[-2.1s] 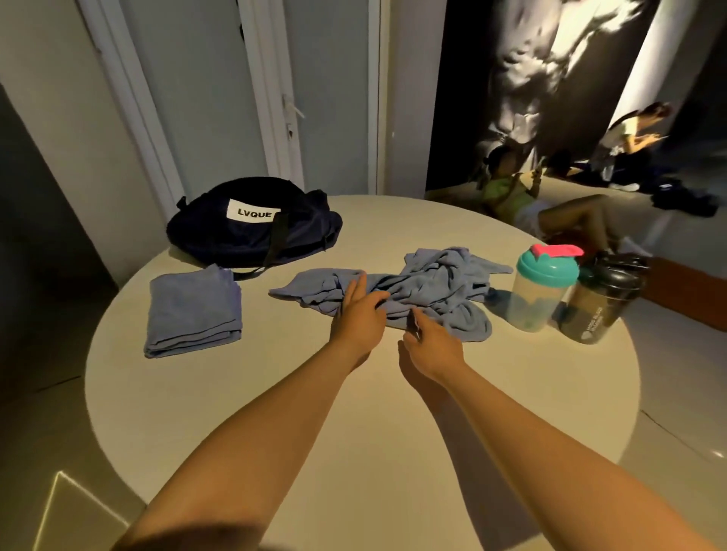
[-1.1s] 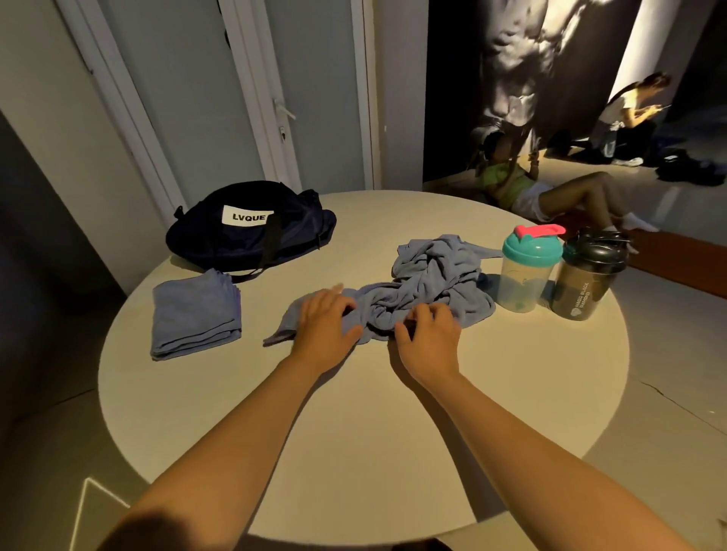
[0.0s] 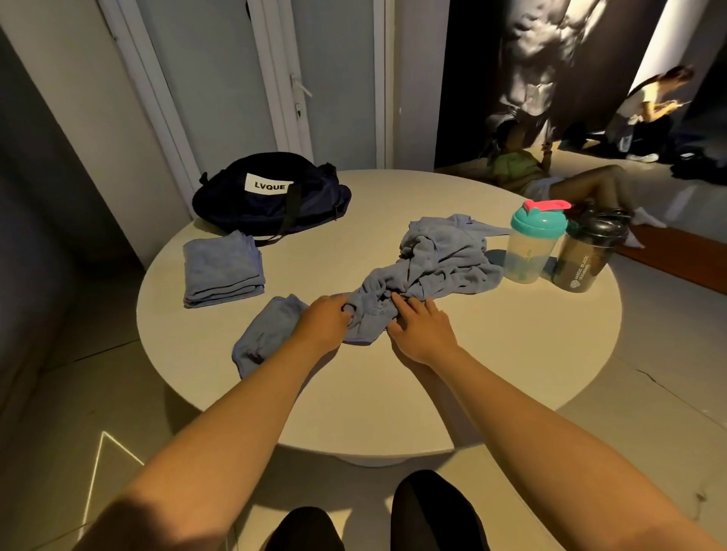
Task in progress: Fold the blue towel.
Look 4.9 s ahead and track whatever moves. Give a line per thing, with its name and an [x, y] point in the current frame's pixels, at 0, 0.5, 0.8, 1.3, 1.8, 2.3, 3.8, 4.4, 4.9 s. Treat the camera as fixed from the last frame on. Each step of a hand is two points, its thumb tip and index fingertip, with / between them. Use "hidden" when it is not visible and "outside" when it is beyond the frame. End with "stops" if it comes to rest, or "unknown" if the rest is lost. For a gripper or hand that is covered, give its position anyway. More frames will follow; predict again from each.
blue towel: [341, 317] [324, 312] [303, 329] [312, 337] [314, 357] [350, 376] [376, 307] [402, 331] [418, 350]
left hand: [342, 311]/[345, 320] [305, 298]/[302, 304] [351, 315]/[349, 304] [384, 324]/[389, 316] [371, 324]/[368, 347] [345, 352]/[357, 353] [321, 325]/[320, 310] [264, 304]/[282, 298] [278, 329]/[287, 324]
right hand: [391, 318]/[396, 291] [413, 299]/[418, 282] [388, 311]/[395, 289] [383, 290]/[383, 281] [440, 327]/[434, 314] [423, 363]/[429, 381] [377, 326]/[379, 327] [381, 362]/[375, 339] [343, 357]/[355, 362]

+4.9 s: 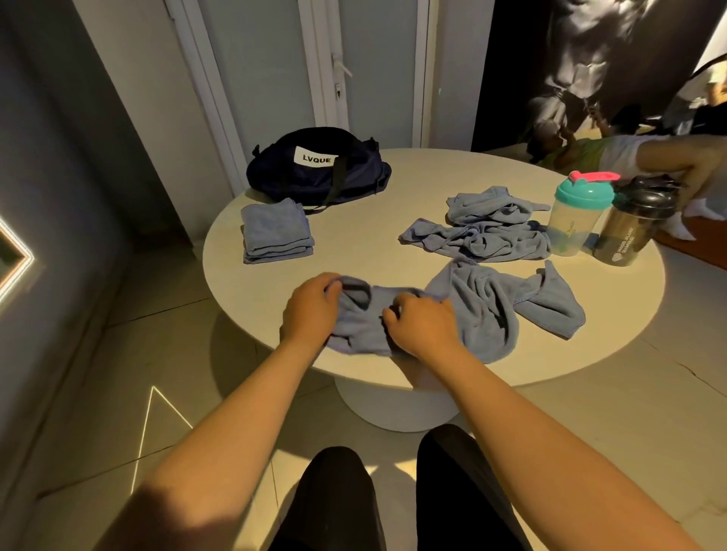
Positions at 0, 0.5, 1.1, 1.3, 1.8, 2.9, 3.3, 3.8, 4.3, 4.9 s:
blue towel: [460, 304] [438, 308] [424, 306] [427, 301] [426, 299] [416, 314] [385, 316] [390, 316] [395, 316] [413, 310]
left hand: [333, 279]/[340, 276] [332, 312]/[324, 284] [332, 309]/[341, 299] [345, 317]/[341, 293] [331, 296]/[306, 268] [384, 311]/[378, 287] [461, 306]/[452, 296] [474, 304]/[478, 294] [490, 304]/[490, 293] [505, 318]/[496, 288]
right hand: [390, 307]/[400, 314] [365, 303]/[380, 282] [352, 336]/[360, 316] [360, 337]/[378, 318] [346, 314]/[373, 276] [473, 319]/[479, 335] [497, 316]/[504, 313] [524, 303]/[535, 337] [545, 298]/[537, 283] [559, 314]/[559, 310]

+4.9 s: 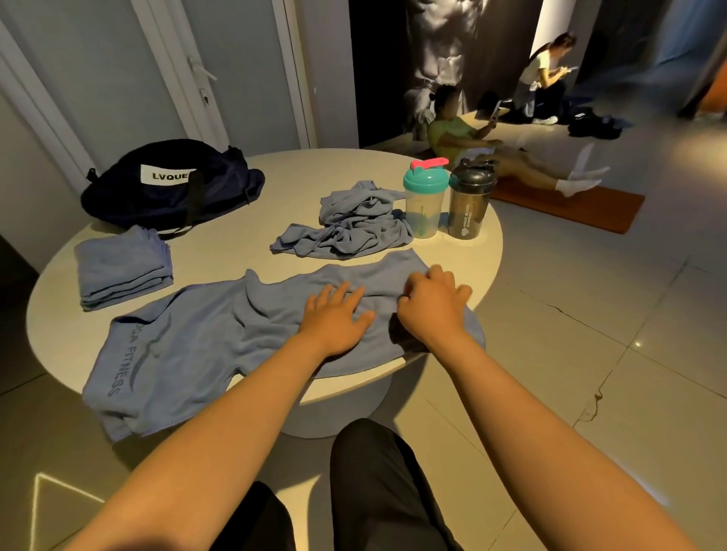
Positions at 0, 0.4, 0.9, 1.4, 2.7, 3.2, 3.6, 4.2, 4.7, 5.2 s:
blue towel: [278, 324] [286, 331] [297, 330] [275, 331] [278, 334] [289, 325] [285, 326] [278, 333] stops
left hand: [370, 310]/[361, 282] [359, 309]/[351, 289] [300, 301]/[283, 282] [362, 317]/[352, 290] [260, 314]/[258, 290] [256, 301]/[255, 278] [249, 308]/[249, 291] [215, 325]/[199, 302] [229, 296]/[225, 284] [194, 298]/[206, 285]
right hand: [411, 297]/[412, 292] [414, 292]/[412, 273] [339, 303]/[341, 290] [404, 302]/[416, 295] [353, 313]/[346, 298] [328, 296]/[320, 291] [309, 316]/[306, 304] [243, 350]/[264, 307] [268, 301]/[271, 312] [275, 306]/[301, 285]

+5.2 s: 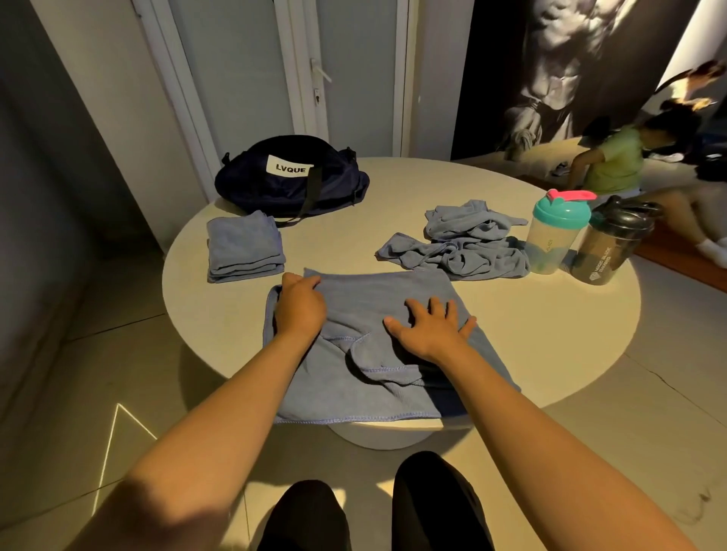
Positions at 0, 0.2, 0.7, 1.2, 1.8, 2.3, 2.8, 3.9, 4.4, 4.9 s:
blue towel: [377, 341] [377, 341] [403, 330] [405, 330] [392, 335] [387, 337] stops
left hand: [308, 291]/[318, 280] [308, 303]/[308, 302] [361, 312]/[355, 289] [364, 328]/[362, 313] [284, 330]/[311, 320] [294, 360]/[318, 351] [399, 389]/[404, 368] [432, 402]/[432, 375] [418, 391]/[417, 377] [415, 371]/[413, 380]
right hand: [386, 317]/[409, 300] [379, 313]/[394, 295] [405, 307]/[414, 297] [373, 327]/[361, 318] [427, 378]/[435, 345] [398, 385]/[399, 371] [436, 399]/[428, 377] [499, 403]/[484, 382] [501, 403]/[484, 380] [452, 369]/[439, 365]

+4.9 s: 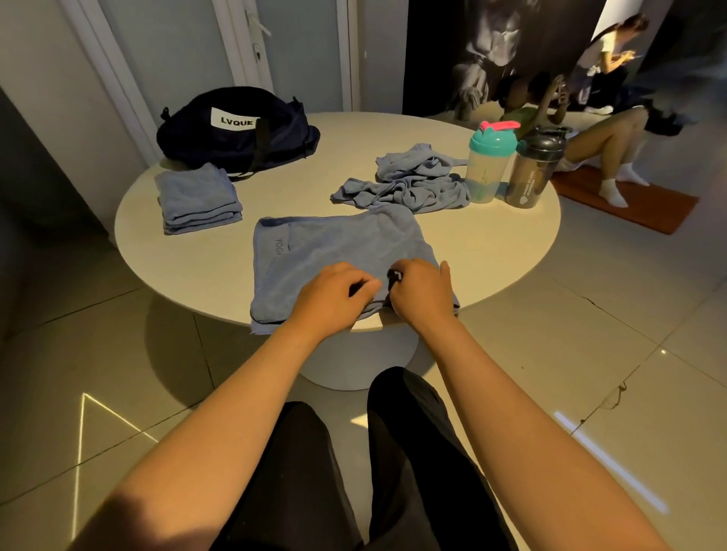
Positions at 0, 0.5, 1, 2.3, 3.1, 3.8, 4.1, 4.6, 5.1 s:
blue towel: [344, 261] [345, 270] [343, 268] [338, 275] [333, 273] [328, 269] [328, 266] [332, 269] [331, 275]
left hand: [371, 281]/[370, 292] [294, 239]/[303, 240] [285, 229]/[279, 217] [267, 240]/[254, 215] [262, 243]/[258, 224] [266, 239]/[245, 226] [322, 235]/[320, 225] [341, 243]/[344, 235] [362, 225]/[358, 223]
right hand: [403, 279]/[393, 279] [351, 248]/[352, 237] [325, 224]/[334, 207] [316, 230]/[318, 229] [304, 226]/[316, 208] [302, 233]/[317, 219] [334, 226]/[338, 226] [365, 217]/[372, 214] [379, 220]/[376, 213]

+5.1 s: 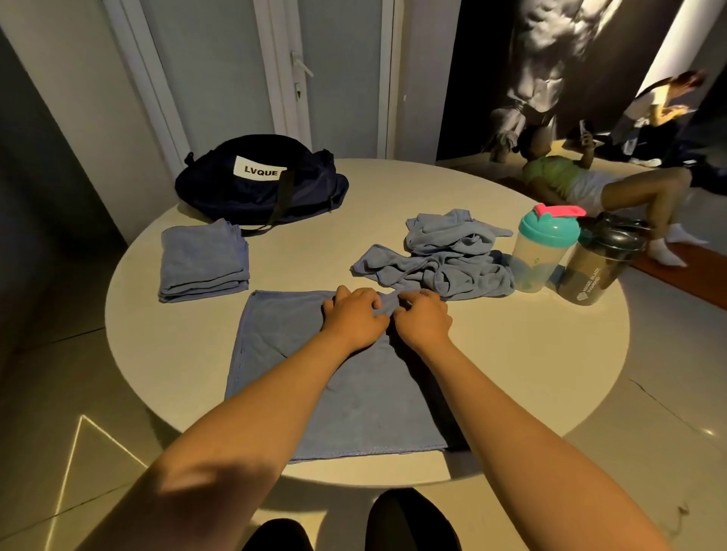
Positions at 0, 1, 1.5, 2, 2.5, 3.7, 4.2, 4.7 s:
blue towel: [341, 369] [338, 367] [333, 368] [341, 376] [345, 371] [350, 370] [340, 369] [302, 371]
left hand: [383, 313]/[379, 309] [383, 311]/[383, 308] [381, 359]/[378, 350] [309, 394]/[293, 360] [283, 378]/[269, 345] [345, 402]/[343, 366] [384, 398]/[383, 360] [303, 334]/[309, 328]
right hand: [404, 308]/[402, 296] [400, 306]/[401, 297] [420, 355]/[426, 343] [378, 394]/[380, 371] [303, 405]/[319, 364] [363, 393]/[378, 361] [436, 381]/[432, 355] [308, 359]/[295, 310]

